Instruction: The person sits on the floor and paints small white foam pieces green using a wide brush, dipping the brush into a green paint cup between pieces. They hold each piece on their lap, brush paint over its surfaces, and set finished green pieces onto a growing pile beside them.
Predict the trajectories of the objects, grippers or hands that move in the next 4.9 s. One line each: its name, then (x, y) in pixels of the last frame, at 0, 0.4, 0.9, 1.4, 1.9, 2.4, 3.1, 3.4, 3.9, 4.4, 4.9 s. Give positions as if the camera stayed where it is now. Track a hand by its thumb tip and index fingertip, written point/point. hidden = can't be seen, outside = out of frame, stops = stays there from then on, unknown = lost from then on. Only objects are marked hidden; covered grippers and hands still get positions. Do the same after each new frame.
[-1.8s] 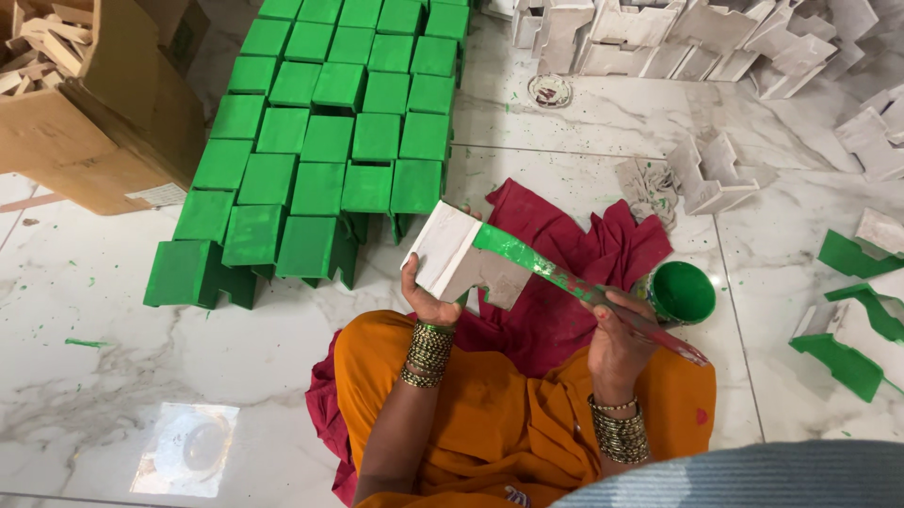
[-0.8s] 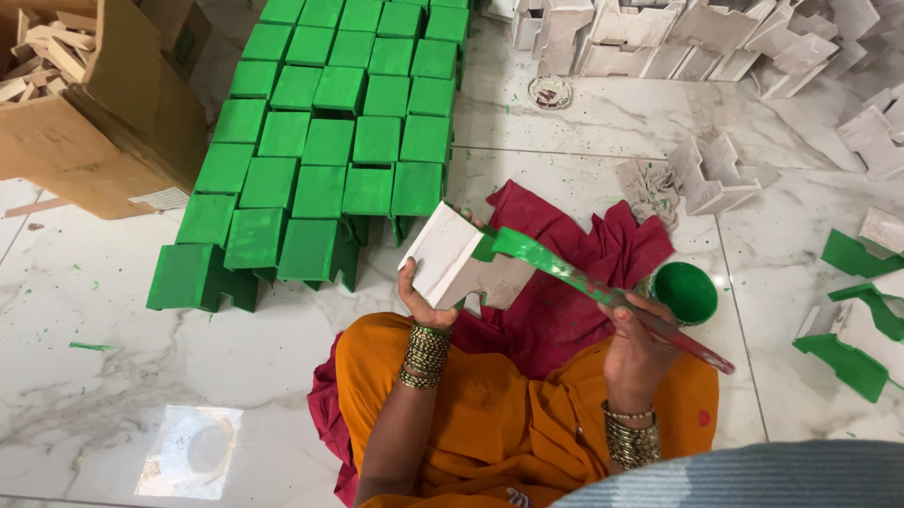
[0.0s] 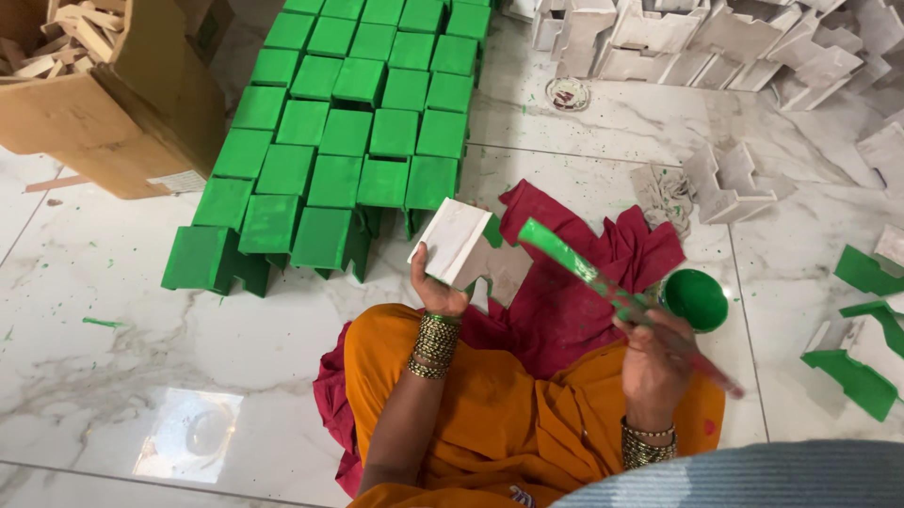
wide paintbrush with red handle: (624, 303) (611, 314) (585, 306) (589, 305) (581, 307) (586, 310) (600, 331) (574, 326) (576, 336) (587, 343) (591, 343)
right hand: (646, 327)/(655, 314) (625, 342)/(646, 330) (595, 330)/(614, 322) (600, 332)/(619, 324) (591, 334)/(607, 326) (593, 334)/(608, 327) (604, 353)/(620, 342) (582, 348)/(597, 337) (580, 357)/(597, 347) (582, 360)/(598, 353) (589, 362)/(607, 354)

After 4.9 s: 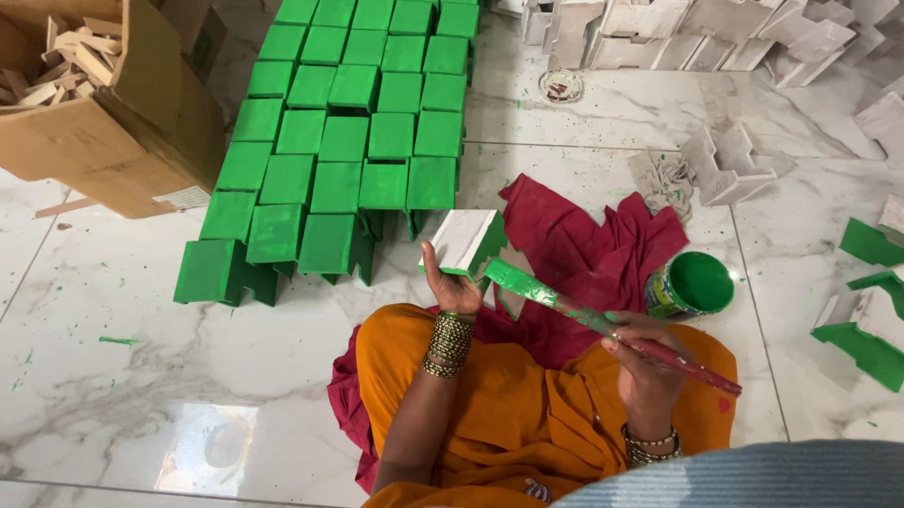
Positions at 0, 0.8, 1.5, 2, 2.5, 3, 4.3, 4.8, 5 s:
wide paintbrush with red handle: (605, 326) (605, 328) (590, 330) (611, 328) (628, 320) (593, 323) (621, 329) (620, 330) (592, 324)
right hand: (604, 345)/(621, 336) (602, 347)/(620, 336) (589, 345)/(605, 335) (608, 337)/(625, 328) (663, 324)/(660, 321) (598, 334)/(612, 316) (611, 331)/(624, 317) (608, 334)/(621, 319) (587, 335)/(599, 316)

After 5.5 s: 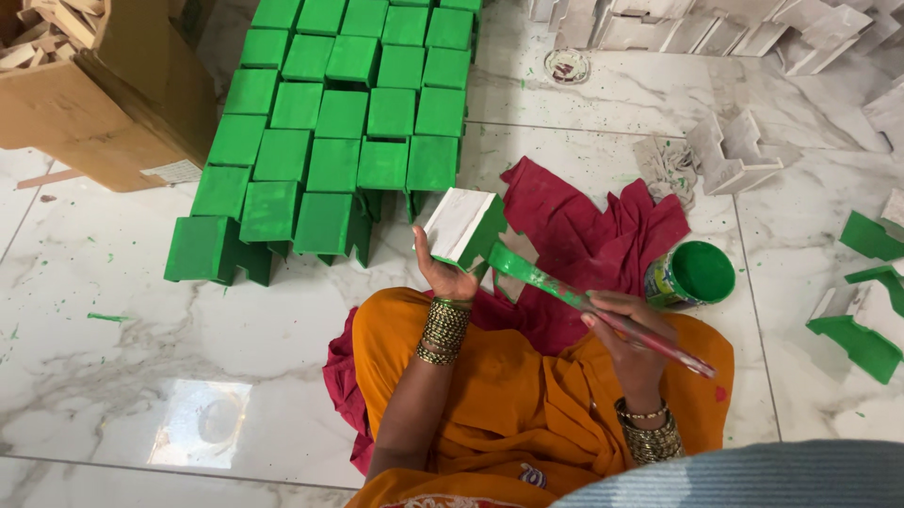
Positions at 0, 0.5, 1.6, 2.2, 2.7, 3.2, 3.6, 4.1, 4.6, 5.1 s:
wide paintbrush with red handle: (596, 309) (612, 309) (740, 288) (739, 292) (779, 315) (759, 297) (753, 304) (702, 307) (593, 305) (594, 306)
left hand: (414, 230)/(452, 205) (412, 229)/(450, 204) (444, 235)/(472, 210) (438, 237)/(465, 210) (445, 235)/(469, 211) (448, 235)/(470, 212) (442, 237)/(464, 216) (423, 229)/(454, 208) (412, 232)/(445, 210) (406, 232)/(441, 208)
right hand: (589, 318)/(601, 301) (614, 317)/(624, 302) (727, 281)/(739, 278) (717, 285)/(732, 281) (768, 308)/(787, 307) (747, 280)/(761, 288) (747, 294)/(761, 302) (716, 315)/(734, 311) (598, 314)/(614, 302) (600, 312)/(614, 300)

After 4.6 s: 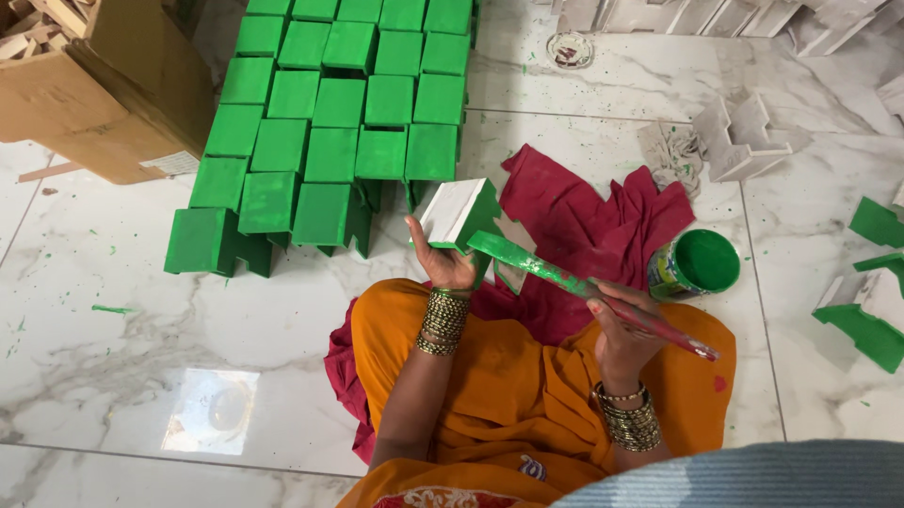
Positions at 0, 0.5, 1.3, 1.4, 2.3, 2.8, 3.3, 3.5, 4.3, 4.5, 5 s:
wide paintbrush with red handle: (590, 292) (591, 293) (587, 297) (601, 302) (608, 291) (604, 293) (592, 294) (601, 299) (598, 274) (620, 290) (625, 285)
right hand: (595, 302)/(611, 289) (597, 300)/(611, 287) (592, 305)/(607, 294) (602, 307)/(618, 294) (610, 297)/(627, 286) (607, 300)/(624, 288) (594, 302)/(610, 290) (601, 300)/(615, 288) (600, 284)/(614, 273) (612, 288)/(627, 278) (615, 287)/(630, 276)

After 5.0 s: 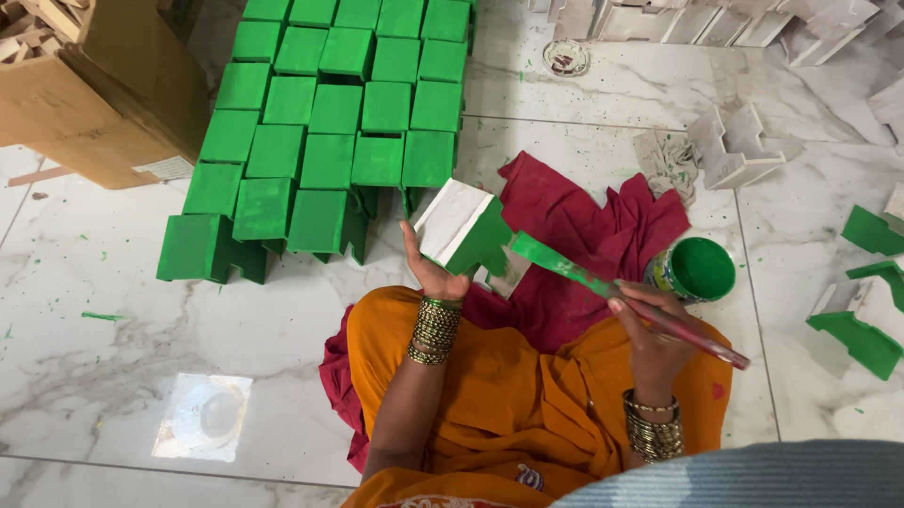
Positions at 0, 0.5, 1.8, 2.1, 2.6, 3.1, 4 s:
wide paintbrush with red handle: (623, 296) (617, 310) (661, 303) (627, 290) (598, 283) (603, 283) (624, 296)
left hand: (402, 226)/(450, 200) (399, 225)/(448, 202) (393, 229)/(438, 203) (388, 230)/(439, 197) (386, 230)/(443, 190) (382, 231)/(436, 198) (385, 231)/(428, 203)
right hand: (613, 298)/(627, 287) (603, 307)/(617, 296) (681, 309)/(688, 301) (660, 307)/(659, 298) (623, 292)/(624, 289) (631, 296)/(633, 294) (645, 302)/(649, 303)

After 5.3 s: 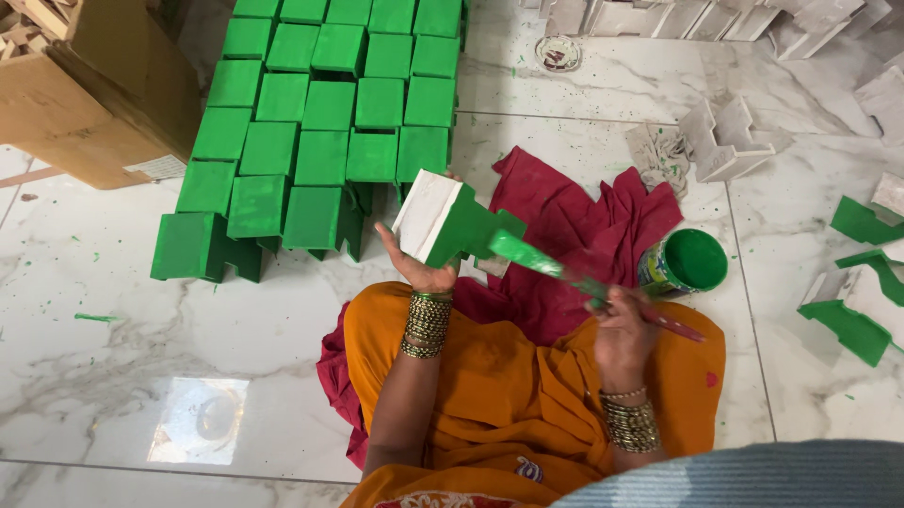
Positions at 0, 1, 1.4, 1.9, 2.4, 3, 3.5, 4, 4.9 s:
white and green foam piece: (453, 224) (454, 221) (458, 222) (455, 223) (453, 221) (452, 220) (446, 222) (443, 220) (433, 222)
wide paintbrush with red handle: (595, 289) (611, 294) (579, 282) (583, 288) (605, 283) (618, 299) (608, 313) (616, 305) (655, 285)
right hand: (622, 294)/(625, 294) (628, 294)/(633, 294) (598, 282)/(600, 278) (608, 291)/(610, 287) (631, 285)/(632, 282) (631, 295)/(637, 295) (616, 307)/(623, 306) (623, 302)/(630, 300) (666, 294)/(677, 286)

